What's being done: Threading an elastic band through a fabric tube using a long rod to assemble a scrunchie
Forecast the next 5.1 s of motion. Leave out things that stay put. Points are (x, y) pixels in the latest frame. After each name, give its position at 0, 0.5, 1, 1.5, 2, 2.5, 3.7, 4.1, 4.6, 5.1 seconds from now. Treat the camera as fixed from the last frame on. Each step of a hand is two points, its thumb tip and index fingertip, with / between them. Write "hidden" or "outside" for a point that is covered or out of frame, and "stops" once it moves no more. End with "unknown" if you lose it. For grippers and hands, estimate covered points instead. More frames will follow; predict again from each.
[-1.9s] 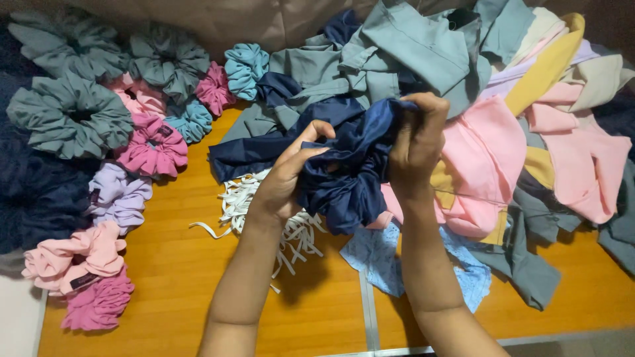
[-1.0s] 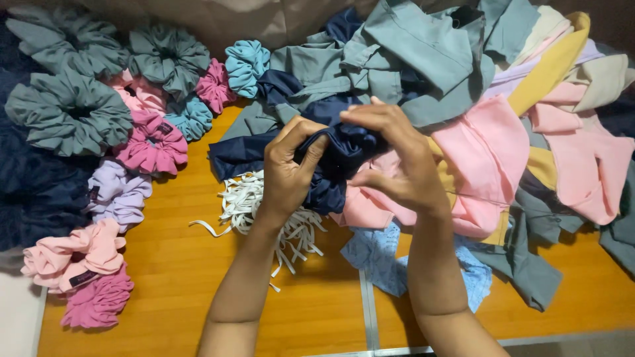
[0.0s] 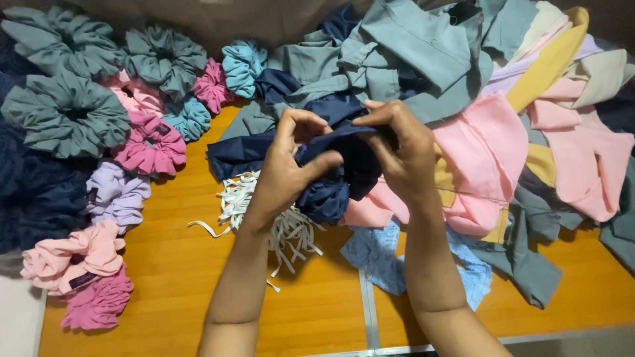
navy blue satin scrunchie: (339, 171) (347, 169) (347, 177) (353, 151) (353, 161) (356, 170) (344, 157) (352, 150) (350, 149) (335, 162)
left hand: (342, 155)/(322, 123) (334, 173)/(324, 133) (343, 191)/(339, 138) (331, 169)/(333, 124) (335, 173)/(344, 133) (332, 165)/(337, 143) (327, 136)/(330, 135) (343, 166)/(326, 120) (309, 120)/(324, 124) (335, 164)/(327, 130)
right hand: (359, 128)/(359, 122) (407, 99)/(400, 107) (365, 146)/(343, 132) (403, 117)/(397, 111) (395, 121)/(379, 110) (424, 105)/(424, 110) (347, 160)/(350, 115) (400, 103)/(395, 100) (420, 98)/(418, 93) (376, 127)/(372, 95)

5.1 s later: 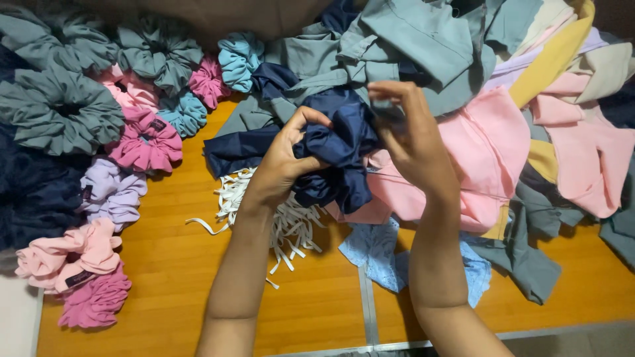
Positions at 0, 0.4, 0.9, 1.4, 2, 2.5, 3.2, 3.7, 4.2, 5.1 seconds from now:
navy blue satin scrunchie: (335, 159) (343, 159) (348, 145) (338, 157) (340, 159) (360, 145) (345, 162) (341, 169) (345, 162) (345, 162)
left hand: (335, 161)/(327, 126) (351, 175)/(343, 122) (320, 125)/(320, 138) (307, 120)/(312, 114) (347, 167)/(325, 119) (341, 160)/(349, 132) (340, 145)/(341, 138) (346, 162)/(337, 125) (336, 154)/(333, 130) (343, 175)/(331, 134)
right hand: (376, 123)/(373, 90) (395, 108)/(386, 112) (415, 95)/(408, 120) (382, 106)/(381, 74) (376, 112)/(376, 110) (426, 93)/(429, 92) (389, 112)/(363, 92) (388, 115)/(378, 112) (412, 99)/(419, 90) (395, 113)/(393, 108)

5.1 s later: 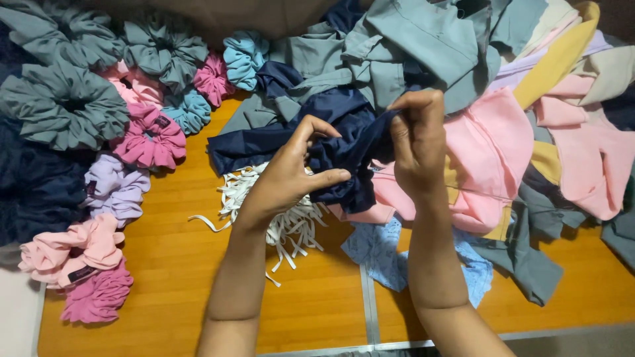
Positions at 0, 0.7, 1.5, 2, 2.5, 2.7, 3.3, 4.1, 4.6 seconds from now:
navy blue satin scrunchie: (349, 161) (363, 156) (366, 142) (368, 141) (360, 141) (365, 143) (353, 146) (355, 138) (357, 142)
left hand: (347, 173)/(336, 132) (351, 176)/(340, 113) (353, 148)/(343, 126) (340, 139)/(350, 133) (324, 120)/(321, 122) (356, 149)/(339, 123) (338, 132)/(335, 128) (311, 124)/(329, 127) (310, 122)/(321, 125)
right hand: (401, 113)/(399, 107) (437, 100)/(414, 97) (441, 95)/(425, 92) (441, 94)/(424, 93) (433, 92)/(417, 81) (439, 91)/(417, 86) (377, 127)/(387, 110) (407, 106)/(389, 107) (411, 92)/(411, 103)

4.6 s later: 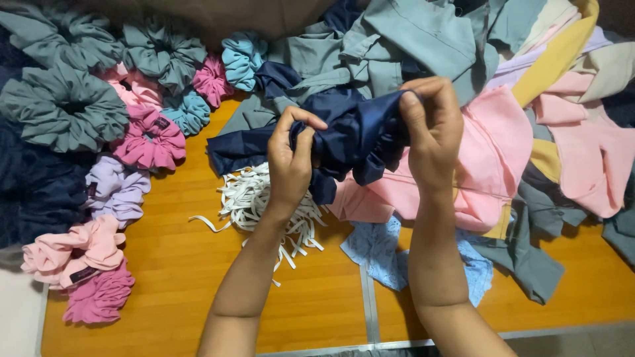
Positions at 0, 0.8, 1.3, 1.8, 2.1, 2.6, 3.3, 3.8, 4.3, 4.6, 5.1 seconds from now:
navy blue satin scrunchie: (355, 143) (352, 144) (356, 159) (348, 155) (345, 161) (343, 161) (337, 152) (344, 151) (338, 142) (342, 138) (344, 120)
left hand: (307, 123)/(319, 126) (312, 125)/(322, 144) (366, 180)/(335, 119) (334, 130)/(341, 133) (363, 167)/(341, 123) (352, 147)/(338, 130) (318, 123)/(318, 123) (350, 147)/(321, 120) (324, 124)/(324, 124) (322, 124)/(320, 125) (321, 127)/(303, 132)
right hand: (408, 92)/(409, 102) (398, 92)/(404, 90) (390, 104)/(383, 103) (374, 108)/(380, 91) (364, 124)/(362, 115) (380, 129)/(365, 111) (362, 137)/(355, 109) (381, 103)/(377, 101) (363, 118)/(371, 108) (379, 105)/(372, 100) (396, 111)/(415, 110)

